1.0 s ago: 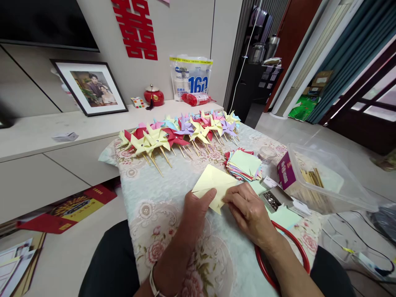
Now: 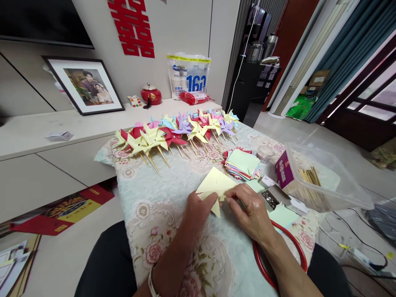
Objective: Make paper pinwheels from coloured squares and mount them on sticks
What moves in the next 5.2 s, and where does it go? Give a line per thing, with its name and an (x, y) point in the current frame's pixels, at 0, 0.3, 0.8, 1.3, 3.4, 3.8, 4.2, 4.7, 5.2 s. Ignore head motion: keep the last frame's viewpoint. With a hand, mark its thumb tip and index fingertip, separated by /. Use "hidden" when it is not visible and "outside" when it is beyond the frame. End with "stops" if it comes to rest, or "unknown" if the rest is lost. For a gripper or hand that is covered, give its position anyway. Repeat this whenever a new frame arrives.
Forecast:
pale yellow pinwheel paper: (217, 189) (218, 189) (218, 190) (215, 187) (231, 191) (232, 193) (232, 197) (227, 199) (212, 187)
right hand: (229, 197)/(225, 202) (230, 197)/(226, 199) (229, 196)/(226, 195) (230, 199)/(223, 203) (242, 190)/(244, 171) (245, 192)/(245, 169) (242, 186)/(247, 169) (235, 189)/(238, 171) (233, 197)/(227, 198)

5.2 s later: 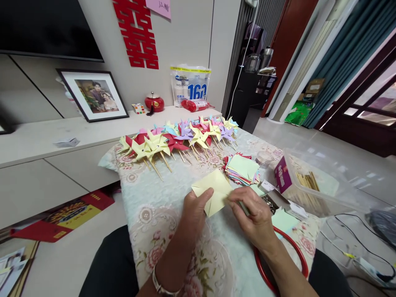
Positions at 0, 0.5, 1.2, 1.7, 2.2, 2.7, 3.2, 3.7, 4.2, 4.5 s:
pale yellow pinwheel paper: (213, 191) (214, 190) (215, 190) (216, 190) (213, 187) (230, 186) (229, 192) (224, 188) (213, 187) (212, 189)
left hand: (218, 188)/(215, 182) (216, 188)/(217, 182) (219, 190)/(217, 183) (219, 190)/(218, 185) (212, 185)/(211, 175) (222, 191)/(213, 196) (222, 195)/(215, 195) (239, 202)/(240, 189) (214, 189)/(216, 185) (221, 194)/(218, 186)
right hand: (234, 201)/(227, 202) (225, 207)/(219, 208) (224, 208)/(221, 212) (225, 207)/(223, 212) (227, 199)/(230, 206) (238, 193)/(238, 191) (243, 194)/(243, 202) (237, 199)/(230, 196) (225, 208)/(219, 200) (226, 208)/(218, 199)

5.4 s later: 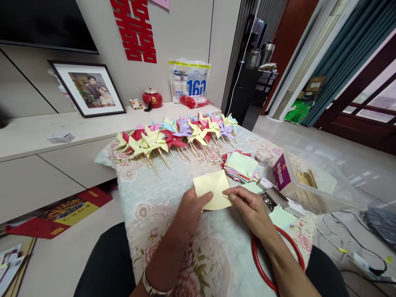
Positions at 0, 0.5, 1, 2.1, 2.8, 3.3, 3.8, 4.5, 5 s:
pale yellow pinwheel paper: (213, 189) (212, 185) (213, 187) (218, 189) (222, 191) (222, 191) (221, 191) (228, 206) (228, 209)
left hand: (218, 193)/(217, 184) (214, 189)/(210, 181) (216, 190)/(212, 184) (221, 196)/(219, 191) (223, 198)/(223, 194) (224, 198)/(224, 196) (221, 197)/(221, 192) (224, 207)/(223, 200) (228, 210)/(226, 200)
right hand: (230, 195)/(223, 194) (227, 197)/(220, 193) (231, 198)/(220, 196) (225, 203)/(224, 207) (225, 199)/(231, 207) (225, 199)/(232, 209) (223, 200)/(231, 209) (233, 196)/(231, 180) (229, 207)/(227, 181)

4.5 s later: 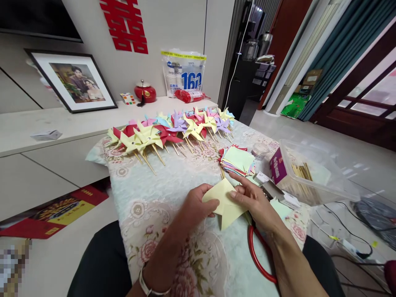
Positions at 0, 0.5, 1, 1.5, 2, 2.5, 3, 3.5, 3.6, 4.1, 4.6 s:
pale yellow pinwheel paper: (225, 201) (225, 204) (226, 192) (223, 191) (217, 191) (207, 188) (209, 189) (214, 191) (215, 191) stops
left hand: (220, 202)/(219, 195) (224, 205)/(223, 195) (221, 187)/(221, 185) (229, 195)/(228, 184) (221, 192)/(221, 184) (211, 187)/(211, 179) (214, 193)/(215, 184) (219, 197)/(219, 188) (219, 198)/(221, 189) (220, 200)/(220, 190) (221, 201)/(222, 193)
right hand: (229, 191)/(228, 175) (225, 202)/(223, 176) (229, 188)/(233, 170) (225, 189)/(231, 171) (227, 189)/(229, 173) (228, 195)/(220, 192) (222, 203)/(218, 204) (224, 200)/(226, 206) (224, 200)/(227, 206) stops

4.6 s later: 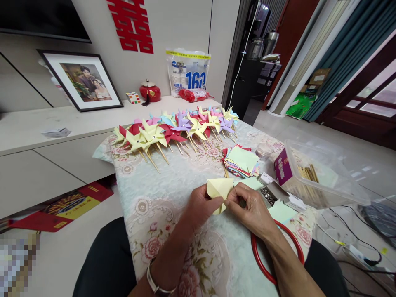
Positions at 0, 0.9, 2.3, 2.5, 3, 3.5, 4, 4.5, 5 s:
pale yellow pinwheel paper: (221, 192) (223, 196) (231, 201) (234, 195) (230, 194) (228, 194) (218, 192) (214, 191) (216, 195)
left hand: (225, 201)/(225, 193) (224, 201)/(226, 195) (225, 194)/(226, 197) (229, 194)/(229, 192) (233, 199)/(230, 195) (230, 197)/(224, 196) (220, 192)/(218, 189) (215, 190)/(211, 189) (220, 196)/(215, 196)
right hand: (229, 200)/(233, 207) (230, 194)/(233, 201) (233, 200)/(234, 171) (235, 193)/(240, 168) (231, 192)/(238, 170) (229, 193)/(233, 175) (233, 191)/(237, 169) (231, 199)/(222, 198) (228, 203)/(225, 207)

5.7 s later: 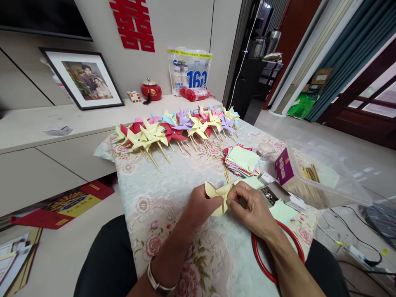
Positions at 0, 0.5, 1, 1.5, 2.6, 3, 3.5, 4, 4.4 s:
pale yellow pinwheel paper: (221, 196) (222, 197) (222, 198) (221, 196) (229, 221) (231, 206) (230, 195) (225, 195) (217, 192)
left hand: (225, 199)/(217, 198) (224, 200)/(217, 198) (223, 201)/(217, 200) (221, 201)/(218, 200) (222, 222)/(221, 219) (228, 198)/(224, 195) (239, 201)/(235, 194) (228, 197)/(222, 195) (218, 191)/(215, 188)
right hand: (231, 200)/(231, 205) (232, 200)/(232, 206) (232, 201)/(233, 207) (230, 198)/(233, 205) (236, 220)/(219, 184) (236, 204)/(231, 173) (234, 195)/(238, 171) (231, 195)/(231, 175) (237, 198)/(233, 185)

